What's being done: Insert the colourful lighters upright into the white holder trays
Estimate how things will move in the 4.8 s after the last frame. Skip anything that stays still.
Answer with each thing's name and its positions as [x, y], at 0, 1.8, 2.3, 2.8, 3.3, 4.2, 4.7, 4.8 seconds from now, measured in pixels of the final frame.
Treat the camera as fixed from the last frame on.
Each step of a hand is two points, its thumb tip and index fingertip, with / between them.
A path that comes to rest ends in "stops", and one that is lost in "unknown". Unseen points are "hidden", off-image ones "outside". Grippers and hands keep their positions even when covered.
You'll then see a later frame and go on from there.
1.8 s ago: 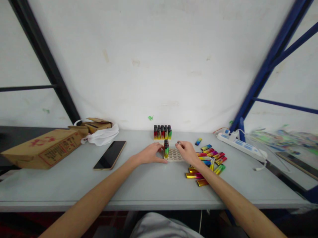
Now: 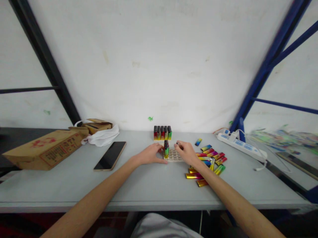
silver and gold lighter: [180, 145] [164, 155] stops
blue and gold lighter: [198, 142] hidden [192, 140] [183, 138] [179, 146] stops

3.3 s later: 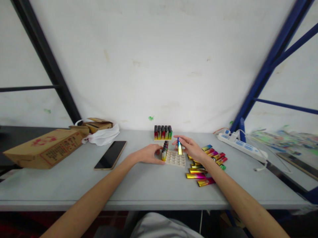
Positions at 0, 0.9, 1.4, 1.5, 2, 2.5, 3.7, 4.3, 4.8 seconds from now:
blue and gold lighter: [179, 146] [179, 147] [180, 147] [180, 147] [180, 147] [180, 148] [179, 145] [174, 146] [171, 146]
right hand: [179, 139]/[174, 138] [177, 137]/[178, 150] [178, 141]/[181, 151] [178, 142]/[181, 151] [177, 140]/[179, 151] [177, 140]/[180, 152] [177, 137]/[174, 148] [173, 142]/[172, 142] [172, 145]/[173, 143]

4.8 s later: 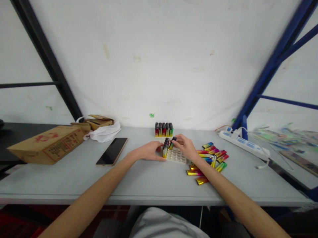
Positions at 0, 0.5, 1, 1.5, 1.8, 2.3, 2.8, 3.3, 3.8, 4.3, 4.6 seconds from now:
red and gold lighter: hidden hidden hidden [200, 151] [196, 140] [192, 136] [185, 135] [185, 141] stops
right hand: [173, 142]/[174, 140] [171, 146]/[171, 143] [189, 143]/[188, 143] [199, 153]/[197, 152] [194, 143]/[194, 141] [188, 133]/[187, 134] [181, 134]/[180, 137] [178, 138]/[184, 146] [180, 140]/[184, 146] [177, 140]/[184, 147] [177, 141]/[183, 147]

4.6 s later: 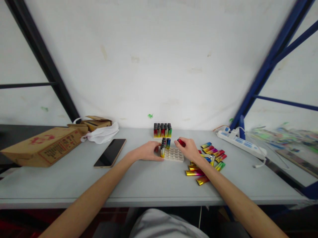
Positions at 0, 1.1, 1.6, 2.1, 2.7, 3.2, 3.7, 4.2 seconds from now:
red and gold lighter: [182, 142] [178, 142] [171, 146] [169, 146] stops
blue and gold lighter: [206, 145] [206, 145] [206, 145] [206, 145] [206, 145] [199, 143] [192, 138] [185, 139]
right hand: [175, 141]/[182, 147] [175, 139]/[176, 144] [172, 145]/[172, 148] [169, 146]/[170, 145] [205, 137]/[209, 137] [200, 138]/[199, 133] [189, 139]/[188, 138] [183, 131]/[183, 143]

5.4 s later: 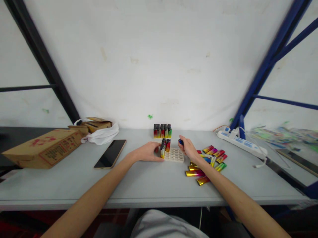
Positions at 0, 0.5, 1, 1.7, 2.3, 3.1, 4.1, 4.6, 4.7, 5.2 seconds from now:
blue and gold lighter: [181, 143] [181, 143] [181, 143] [173, 147] [168, 148] stops
red and gold lighter: [199, 152] [199, 152] [199, 152] [199, 152] [199, 152] [194, 151] [182, 137] [182, 143] stops
right hand: [179, 135]/[183, 147] [179, 137]/[182, 147] [179, 136]/[181, 147] [172, 143]/[172, 145] [169, 148]/[171, 150] [196, 152]/[194, 151] [179, 136]/[178, 141] [177, 143]/[183, 148] stops

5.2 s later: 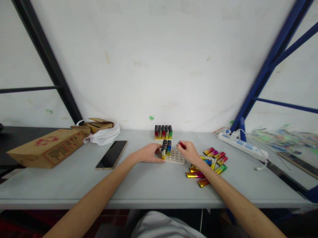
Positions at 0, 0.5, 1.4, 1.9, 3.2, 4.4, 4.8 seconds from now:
red and gold lighter: [182, 145] [182, 145] [182, 144] [175, 150] [169, 152] stops
right hand: [177, 145]/[183, 150] [175, 143]/[183, 150] [176, 141]/[180, 148] [173, 144]/[177, 152] [194, 159]/[193, 158] [201, 158]/[200, 155] [202, 157]/[200, 154]

